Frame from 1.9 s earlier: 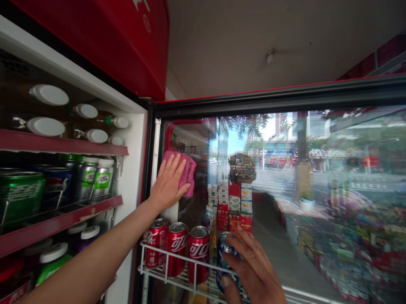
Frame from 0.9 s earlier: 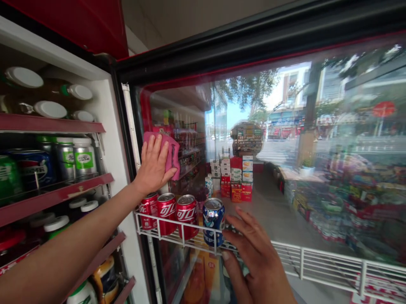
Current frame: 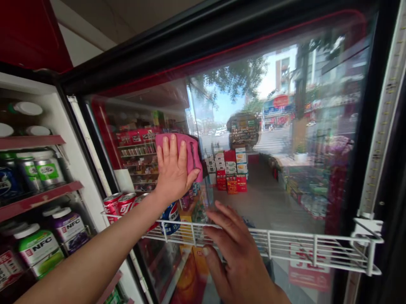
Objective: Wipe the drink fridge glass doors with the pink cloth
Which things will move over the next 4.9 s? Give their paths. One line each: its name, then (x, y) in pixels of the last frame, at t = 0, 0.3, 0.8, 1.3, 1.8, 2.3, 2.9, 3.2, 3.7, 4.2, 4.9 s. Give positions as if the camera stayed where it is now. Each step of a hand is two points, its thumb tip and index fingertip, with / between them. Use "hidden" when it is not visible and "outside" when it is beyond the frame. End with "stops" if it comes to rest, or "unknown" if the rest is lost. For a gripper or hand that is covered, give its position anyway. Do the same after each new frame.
pink cloth: (180, 157) (206, 157) (277, 160) (318, 165) (332, 179) outside outside hidden outside outside (328, 130)
left hand: (197, 170)/(182, 142) (227, 169)/(215, 139) (303, 177)/(298, 138) (308, 164)/(308, 138) (330, 185)/(312, 177) outside outside outside outside unknown
right hand: (211, 246)/(203, 232) (241, 254)/(234, 238) (319, 272)/(307, 253) outside/(377, 290) outside outside outside outside outside outside (250, 147)/(262, 119)

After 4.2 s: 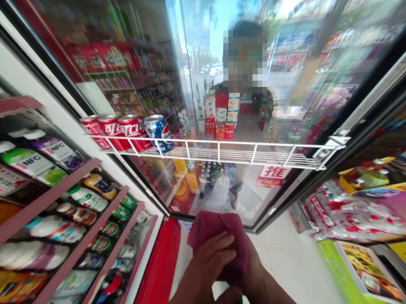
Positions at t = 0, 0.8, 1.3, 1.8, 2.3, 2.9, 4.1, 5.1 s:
pink cloth: (219, 241) outside (167, 55) (206, 63) (136, 67) (84, 90) outside outside
left hand: (238, 292)/(235, 254) (158, 172)/(150, 141) (139, 133)/(105, 95) (102, 128)/(55, 92) (87, 143)/(38, 112) (57, 157)/outside (105, 137)/(60, 102) (205, 119)/(188, 68)
right hand: (230, 218)/(221, 235) (262, 24)/outside (150, 78)/(134, 29) (188, 90)/(173, 34) (130, 94)/(99, 50) (86, 112)/(52, 86) (59, 6)/outside outside

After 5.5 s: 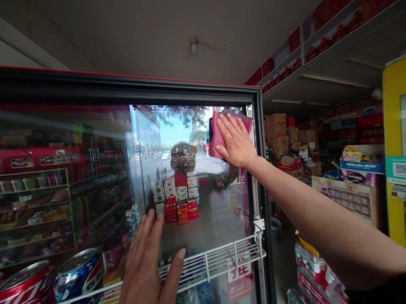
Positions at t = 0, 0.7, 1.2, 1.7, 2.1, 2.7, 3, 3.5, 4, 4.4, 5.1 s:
pink cloth: (232, 136) (235, 137) (175, 156) (100, 177) (155, 172) (229, 166) (236, 170) (191, 188) (124, 200) (57, 206) outside
left hand: (174, 251)/(161, 217) (140, 266)/(123, 227) (75, 297)/(51, 255) outside/(13, 273) (95, 286)/(79, 242) (157, 259)/(143, 222) (158, 260)/(143, 224) (105, 282)/(83, 244) outside outside outside
right hand: (213, 146)/(216, 120) (223, 148)/(224, 122) (157, 170)/(162, 140) (74, 203)/(79, 165) (140, 195)/(138, 163) (211, 180)/(217, 153) (219, 182)/(227, 157) (174, 203)/(178, 175) (106, 220)/(101, 186) (31, 238)/(24, 199) outside

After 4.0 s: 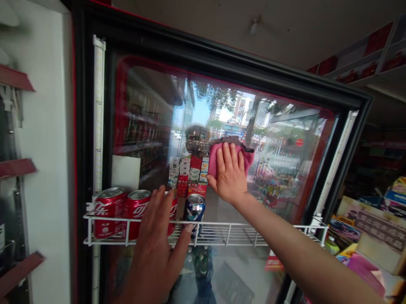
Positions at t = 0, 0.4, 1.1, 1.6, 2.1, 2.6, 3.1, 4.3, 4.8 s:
pink cloth: (230, 163) (187, 153) (134, 166) (159, 163) (206, 165) (243, 173) (279, 176) (320, 141) (331, 124)
left hand: (184, 224)/(172, 193) (134, 237)/(115, 202) (79, 263)/(47, 224) (134, 249)/(112, 213) (192, 241)/(179, 207) (239, 233)/(234, 201) (267, 231)/(265, 201) unknown
right hand: (207, 174)/(217, 147) (166, 171)/(169, 141) (126, 190)/(103, 180) (155, 186)/(136, 178) (202, 189)/(186, 175) (238, 193)/(227, 177) (266, 195)/(262, 176) (299, 144)/(313, 126) (308, 127)/(329, 109)

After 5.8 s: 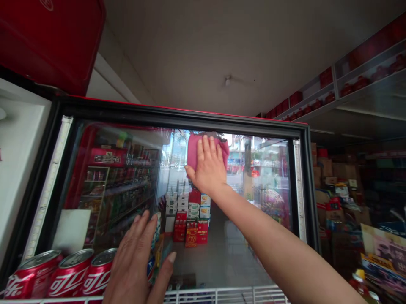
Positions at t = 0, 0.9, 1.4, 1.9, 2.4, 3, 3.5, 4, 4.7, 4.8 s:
pink cloth: (207, 153) (215, 155) (149, 155) (194, 158) (128, 149) (82, 164) (83, 158) (81, 190) (108, 208) (87, 212)
left hand: (165, 255)/(155, 218) (80, 259)/(69, 220) (77, 238)/(64, 201) (56, 230)/(40, 195) (34, 246)/(18, 208) outside outside outside outside outside
right hand: (187, 164)/(200, 140) (192, 159)/(213, 141) (126, 169)/(140, 141) (174, 156)/(197, 141) (100, 158)/(119, 134) (48, 180)/(62, 152) (56, 174)/(62, 145) (52, 217)/(57, 184) (87, 237)/(83, 205) (66, 242)/(61, 209)

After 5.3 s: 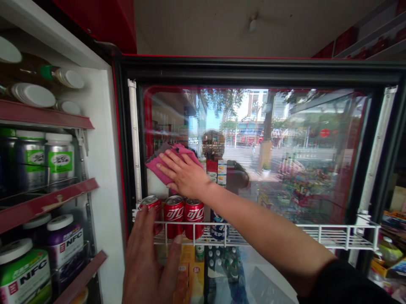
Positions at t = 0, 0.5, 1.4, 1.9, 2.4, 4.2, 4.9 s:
pink cloth: (174, 166) (215, 163) (279, 165) (321, 167) (343, 152) (230, 143) (347, 136)
left hand: (174, 238)/(152, 209) (218, 232)/(200, 202) (280, 226)/(265, 195) (290, 227)/(277, 194) (275, 226)/(262, 195) (261, 209)/(242, 182) (281, 210)/(268, 181)
right hand: (167, 184)/(157, 164) (208, 181)/(199, 161) (269, 180)/(267, 157) (301, 177)/(305, 154) (315, 154)/(341, 135) (225, 159)/(220, 137) (320, 147)/(333, 123)

